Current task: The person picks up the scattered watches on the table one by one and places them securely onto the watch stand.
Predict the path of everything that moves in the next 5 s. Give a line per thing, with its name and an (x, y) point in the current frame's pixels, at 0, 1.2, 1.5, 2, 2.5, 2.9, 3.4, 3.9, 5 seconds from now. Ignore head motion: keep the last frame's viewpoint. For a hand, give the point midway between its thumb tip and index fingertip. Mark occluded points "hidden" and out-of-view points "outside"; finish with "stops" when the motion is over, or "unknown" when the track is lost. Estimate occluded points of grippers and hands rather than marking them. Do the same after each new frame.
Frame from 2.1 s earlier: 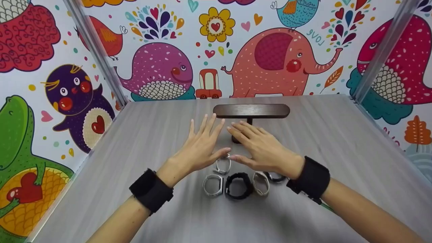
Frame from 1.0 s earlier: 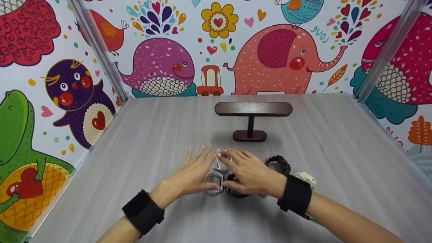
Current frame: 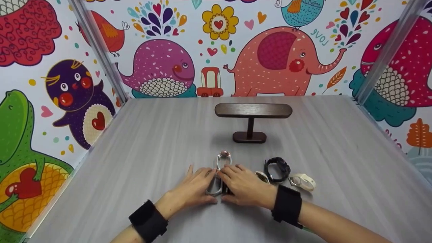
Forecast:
light gray fitness band with black screen: (215, 186) (218, 164) (221, 152) (227, 142) (242, 139) (247, 139) (249, 139) (255, 135) (296, 118)
left hand: (216, 188) (217, 168) (220, 155) (226, 146) (242, 142) (247, 142) (249, 142) (246, 138) (228, 114)
right hand: (219, 188) (225, 172) (230, 161) (237, 147) (244, 143) (247, 143) (248, 143) (254, 139) (294, 121)

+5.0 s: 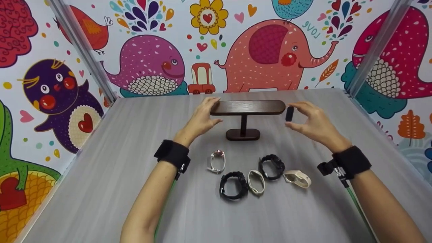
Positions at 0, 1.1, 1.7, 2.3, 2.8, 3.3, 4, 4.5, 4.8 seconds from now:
light gray fitness band with black screen: (290, 115) (281, 107) (280, 107) (272, 107) (266, 107) (257, 107) (251, 107) stops
right hand: (287, 118) (278, 110) (277, 109) (270, 109) (264, 109) (255, 109) (249, 108) stops

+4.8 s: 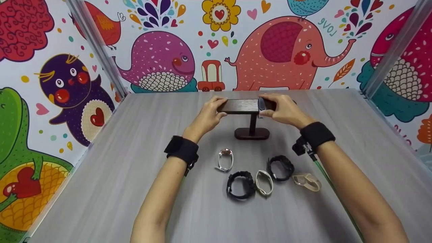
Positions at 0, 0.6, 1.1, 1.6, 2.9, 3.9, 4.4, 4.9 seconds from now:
black round sports watch: (241, 186) (241, 186) (241, 186) (241, 186) (243, 169) (258, 144) stops
left hand: (227, 109) (230, 113) (239, 146) (242, 176) (242, 172) (255, 147) stops
right hand: (259, 108) (260, 111) (251, 152) (246, 180) (247, 169) (257, 148) stops

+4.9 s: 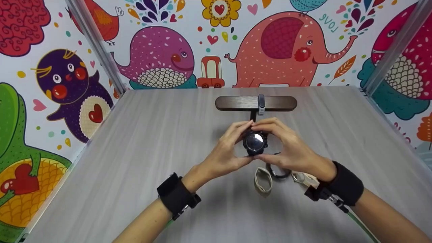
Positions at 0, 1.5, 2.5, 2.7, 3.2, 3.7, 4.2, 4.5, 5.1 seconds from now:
black round sports watch: (254, 142) (205, 109) (217, 101) (218, 102) (221, 102) (230, 103) (237, 103) (241, 102) (244, 103)
left hand: (255, 142) (206, 114) (218, 106) (219, 108) (223, 109) (232, 109) (239, 108) (242, 109) (246, 109)
right hand: (255, 146) (286, 111) stops

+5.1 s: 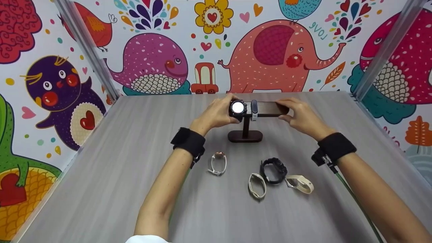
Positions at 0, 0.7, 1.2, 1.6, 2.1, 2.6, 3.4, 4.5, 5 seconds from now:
chunky black round sports watch: (273, 171) (273, 171) (273, 171) (273, 171) (273, 171) (273, 171) (273, 171) (278, 169) (278, 163)
left hand: (239, 115) (243, 114) (243, 114) (244, 113) (238, 119) (245, 143) (268, 170) (274, 175) (273, 167)
right hand: (278, 113) (277, 113) (277, 113) (278, 113) (278, 116) (276, 139) (274, 169) (278, 172) (277, 165)

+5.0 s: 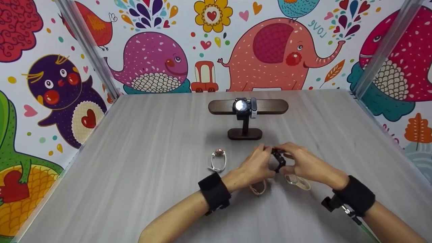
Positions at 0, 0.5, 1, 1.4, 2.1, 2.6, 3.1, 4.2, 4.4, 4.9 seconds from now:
chunky black round sports watch: (277, 160) (277, 139) (276, 136) (261, 138) (254, 146) (255, 143) (264, 134) (297, 107) (293, 104) (285, 104)
left hand: (272, 163) (271, 140) (268, 136) (256, 139) (250, 147) (250, 145) (242, 135) (217, 111) (219, 110) (220, 109)
right hand: (276, 162) (279, 143) (275, 141) (260, 143) (252, 150) (253, 148) (263, 140) (294, 112) (291, 108) (284, 109)

